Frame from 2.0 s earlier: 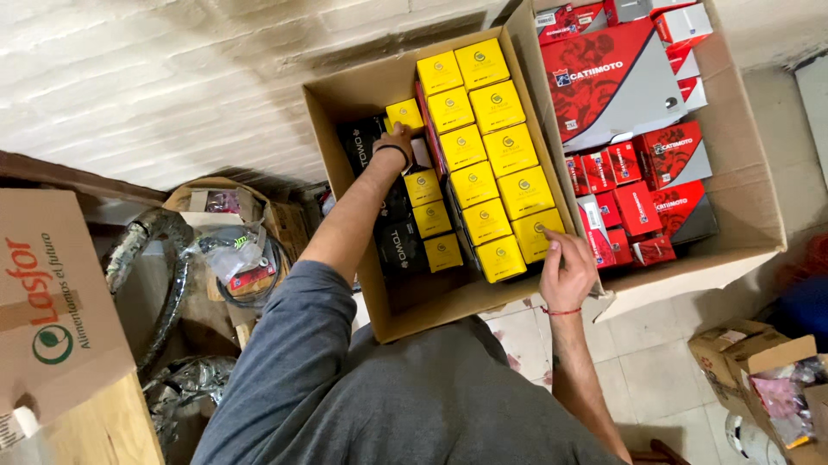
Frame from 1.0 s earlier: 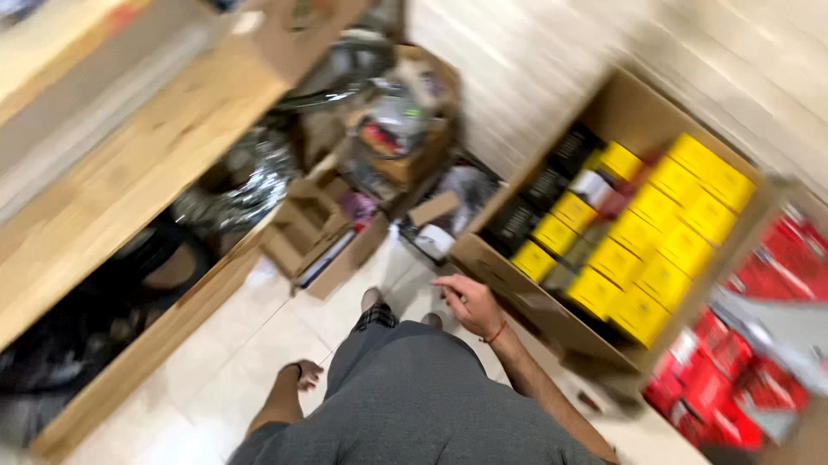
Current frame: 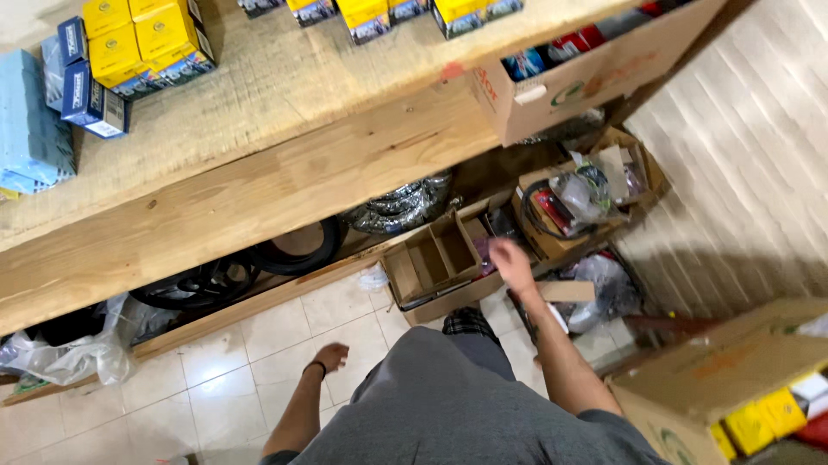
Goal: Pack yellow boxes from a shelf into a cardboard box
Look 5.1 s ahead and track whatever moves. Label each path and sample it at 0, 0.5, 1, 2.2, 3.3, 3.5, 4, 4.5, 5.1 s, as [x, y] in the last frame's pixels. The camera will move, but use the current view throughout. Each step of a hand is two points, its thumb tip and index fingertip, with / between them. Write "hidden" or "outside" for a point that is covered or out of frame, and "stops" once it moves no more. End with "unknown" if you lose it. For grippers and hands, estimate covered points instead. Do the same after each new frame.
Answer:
small yellow product box: [461, 14] [461, 14] [437, 23] [534, 180] outside outside outside outside outside
left hand: [353, 343]/[354, 342] [389, 292]/[392, 293] [396, 295]/[396, 295] [518, 178]/[536, 135] outside outside outside outside outside
right hand: [487, 254]/[489, 247] [433, 17]/outside [438, 48]/outside [563, 261]/[585, 206] outside outside outside outside outside

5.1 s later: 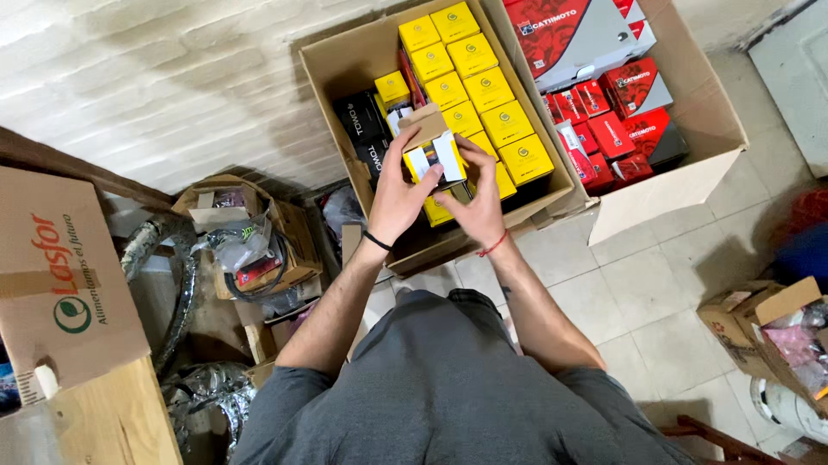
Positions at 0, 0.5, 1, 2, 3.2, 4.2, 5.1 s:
small yellow product box: [435, 159] [452, 149] [461, 139] [470, 137] [475, 131] [467, 135] [455, 139]
packet of metal rings with white barcode label: hidden [448, 156] [454, 146] [452, 149] [455, 142] [461, 142] hidden
left hand: [442, 167]/[417, 125] [428, 165]/[425, 113] [432, 153]/[426, 108] [461, 162]/[451, 127] [443, 165]/[449, 122] [412, 138]/[409, 123] [439, 138]/[434, 104]
right hand: [429, 194]/[464, 150] [454, 167]/[477, 111] [492, 147]/[471, 108] [474, 159]/[482, 108] [491, 148]/[493, 103] [490, 139]/[481, 100] [460, 154]/[464, 120]

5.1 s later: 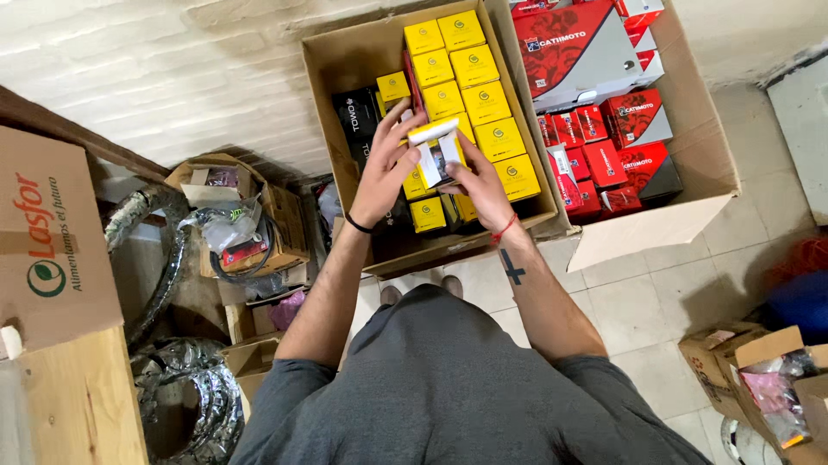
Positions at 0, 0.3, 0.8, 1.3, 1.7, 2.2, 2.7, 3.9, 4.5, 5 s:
small yellow product box: [439, 154] [438, 154] [428, 155] [402, 149] [393, 121] [408, 129] [408, 121] [404, 113] stops
left hand: [424, 150]/[424, 115] [432, 174]/[441, 150] [426, 181]/[437, 163] [406, 171]/[395, 146] [392, 142]/[388, 98] [397, 135]/[399, 110] [409, 137]/[391, 103] [388, 438]/[388, 436] outside [313, 461]/[322, 456]
right hand: [449, 167]/[458, 132] [478, 142]/[454, 127] [444, 163]/[445, 127] [436, 177]/[454, 134] [526, 177]/[521, 161] [522, 177]/[514, 176] [522, 177]/[515, 179] [330, 332]/[321, 339] [339, 320]/[343, 316] outside

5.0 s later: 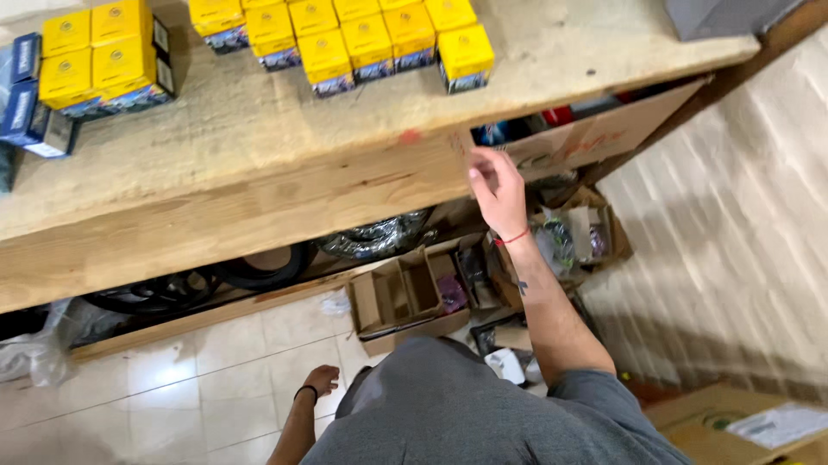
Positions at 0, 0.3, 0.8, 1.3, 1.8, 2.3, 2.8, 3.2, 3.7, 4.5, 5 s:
small yellow product box: [466, 57] [466, 57] [456, 57] [493, 134] [474, 210] [536, 330] outside outside outside outside outside
left hand: [343, 364]/[345, 369] [365, 318]/[369, 318] [363, 323]/[366, 325] [413, 235]/[418, 226] [450, 215]/[471, 176] [515, 297]/[568, 313] outside outside outside outside outside
right hand: [473, 170]/[472, 152] [466, 102]/[475, 67] [433, 89]/[479, 34] [466, 172]/[521, 124] [453, 252]/[509, 224] [495, 363]/[562, 372] outside outside outside outside outside

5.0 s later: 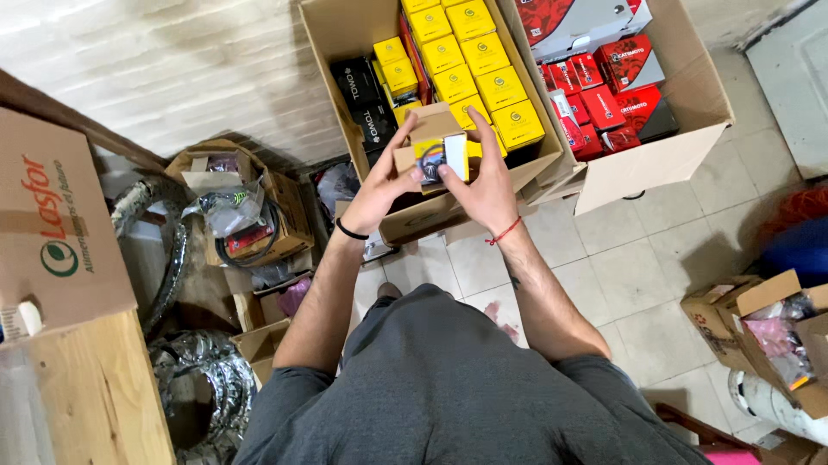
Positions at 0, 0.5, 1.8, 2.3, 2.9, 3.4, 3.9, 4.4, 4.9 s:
small yellow product box: [440, 158] [435, 152] [468, 137] [466, 145] [449, 153] [439, 151] [436, 159] [436, 167] [435, 157]
packet of metal rings with white barcode label: [431, 161] [434, 154] [421, 143] [433, 154] [441, 159] [431, 159] [435, 163] hidden hidden
left hand: [424, 172]/[416, 116] [408, 152]/[416, 106] [398, 154]/[424, 131] [407, 157]/[430, 148] [451, 171]/[441, 134] [437, 176]/[435, 143] [412, 153]/[410, 139] [434, 170]/[413, 127] [427, 175]/[436, 162]
right hand: [442, 167]/[472, 108] [472, 163]/[463, 123] [485, 158]/[493, 118] [482, 162]/[488, 124] [463, 167]/[471, 128] [450, 172]/[461, 130] [465, 165]/[463, 127] [444, 172]/[456, 136] [479, 149]/[451, 134]

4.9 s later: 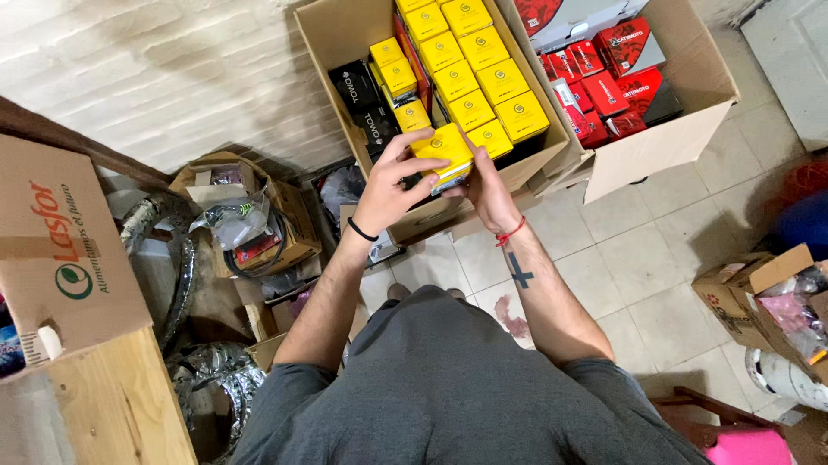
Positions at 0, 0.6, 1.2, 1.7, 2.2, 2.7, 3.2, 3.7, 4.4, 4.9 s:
small yellow product box: [442, 156] [434, 154] [400, 89] [411, 116] [411, 127] [415, 109] [415, 109] [415, 109] hidden hidden
left hand: [436, 174]/[446, 161] [430, 178]/[443, 169] [409, 112]/[391, 67] [409, 129]/[410, 102] [415, 133]/[401, 136] [335, 95]/[326, 85] [313, 379]/[309, 382] [404, 454]/[411, 450] [341, 459]/[344, 456] outside
right hand: [487, 145]/[456, 132] [447, 163]/[455, 125] [526, 114]/[519, 95] [526, 115]/[518, 115] [527, 116]/[519, 120] [518, 112]/[507, 120] [372, 253]/[360, 255] [412, 306]/[417, 301] [181, 408]/[163, 416] outside

